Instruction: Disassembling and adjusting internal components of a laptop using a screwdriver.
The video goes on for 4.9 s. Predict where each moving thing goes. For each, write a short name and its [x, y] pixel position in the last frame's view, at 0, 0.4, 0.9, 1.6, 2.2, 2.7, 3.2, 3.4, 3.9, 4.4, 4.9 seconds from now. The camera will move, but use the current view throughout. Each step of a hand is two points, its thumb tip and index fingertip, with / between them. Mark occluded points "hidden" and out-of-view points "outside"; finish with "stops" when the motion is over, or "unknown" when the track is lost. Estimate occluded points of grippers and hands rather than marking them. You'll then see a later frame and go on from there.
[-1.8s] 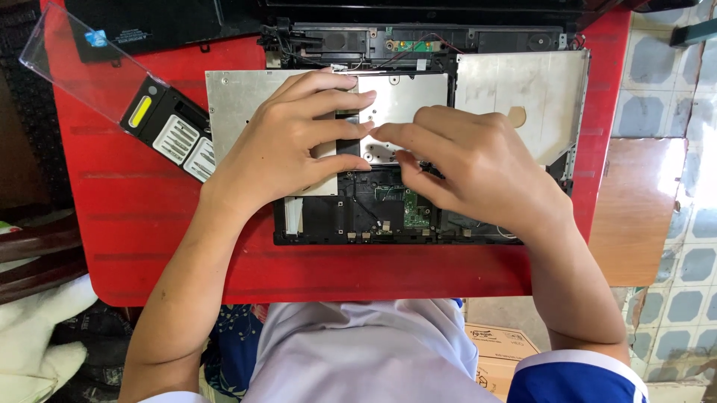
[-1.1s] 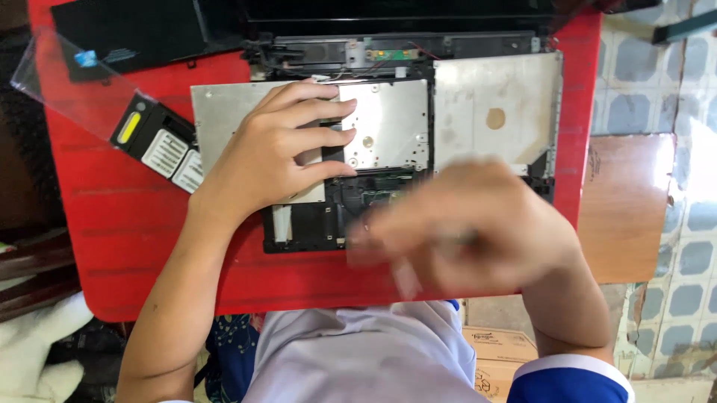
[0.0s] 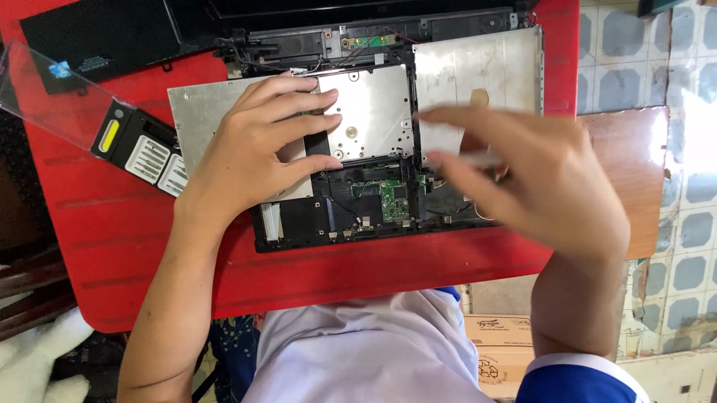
slim silver screwdriver: [479, 160] [454, 122] [455, 134] [446, 142] [447, 142] [446, 143] [446, 155] [443, 158] [447, 144] [443, 141] [439, 141]
left hand: [341, 164]/[337, 122] [339, 149]/[351, 132] [352, 150]/[352, 133] [353, 154]/[356, 116] stops
right hand: [437, 158]/[426, 128] [425, 114]/[409, 99] [422, 127]/[413, 115] [416, 132]/[408, 126] [416, 132]/[408, 126] [416, 141]/[405, 126] [416, 144]/[398, 133] [417, 146]/[396, 133] [415, 146]/[403, 131] [416, 147]/[402, 117] [424, 141]/[401, 124]

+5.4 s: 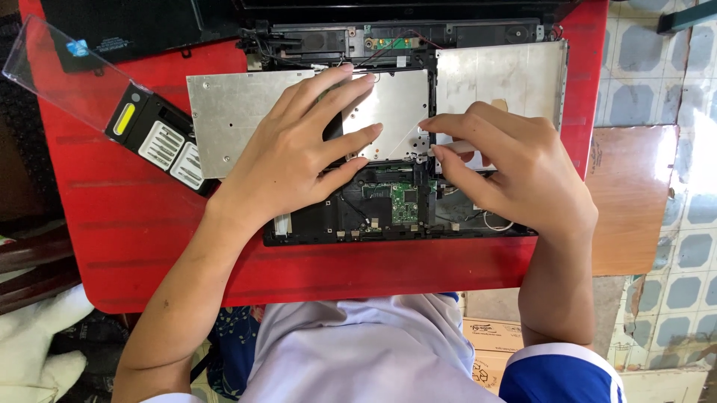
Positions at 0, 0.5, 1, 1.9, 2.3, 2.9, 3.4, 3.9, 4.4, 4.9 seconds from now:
slim silver screwdriver: [460, 147] [450, 148] [456, 168] [460, 179] [459, 178] [464, 144] [456, 165] [466, 159] [477, 166] [472, 138]
right hand: [439, 145]/[426, 132] [429, 147]/[420, 131] [431, 146]/[419, 131] [432, 147]/[418, 133] [434, 147]/[415, 133] [447, 136]/[434, 123] [430, 149]/[419, 138] [427, 146]/[416, 142] [445, 143]/[431, 142] [448, 124]/[443, 119]

